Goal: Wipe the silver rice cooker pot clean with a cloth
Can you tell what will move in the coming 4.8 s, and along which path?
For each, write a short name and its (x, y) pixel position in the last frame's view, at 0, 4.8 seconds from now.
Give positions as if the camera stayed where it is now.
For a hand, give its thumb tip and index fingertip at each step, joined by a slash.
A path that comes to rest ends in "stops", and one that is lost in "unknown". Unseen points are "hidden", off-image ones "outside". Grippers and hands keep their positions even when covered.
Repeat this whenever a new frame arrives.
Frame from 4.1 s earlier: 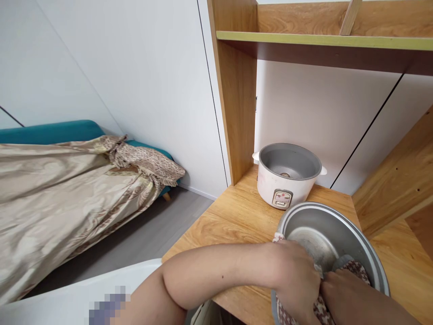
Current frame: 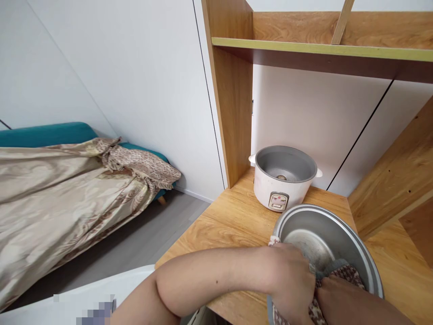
brown and white patterned cloth: (318, 292) (317, 304)
left hand: outside/(288, 300) outside/(292, 313)
right hand: (309, 310)/outside (318, 318)/outside

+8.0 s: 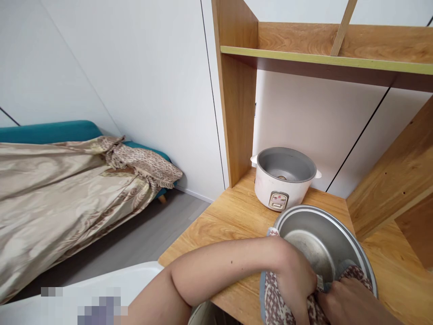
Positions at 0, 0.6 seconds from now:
right hand: (312, 307)/(323, 322) (322, 309)/(323, 318)

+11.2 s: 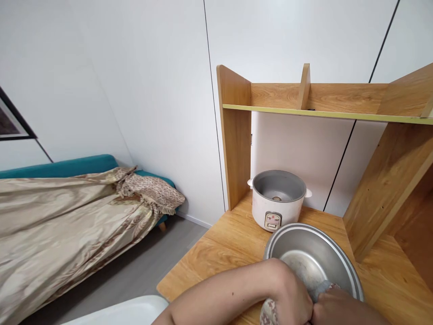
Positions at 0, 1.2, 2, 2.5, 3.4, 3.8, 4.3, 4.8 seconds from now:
brown and white patterned cloth: (317, 300) (302, 314) stops
left hand: outside/(286, 322) (280, 322)/(280, 305) outside/(284, 309) outside/(283, 312) outside/(287, 307) outside/(287, 309) stops
right hand: outside (306, 323)/outside (309, 324)/outside (308, 322)/outside (303, 324)/outside outside (305, 324)/outside (305, 323)/outside

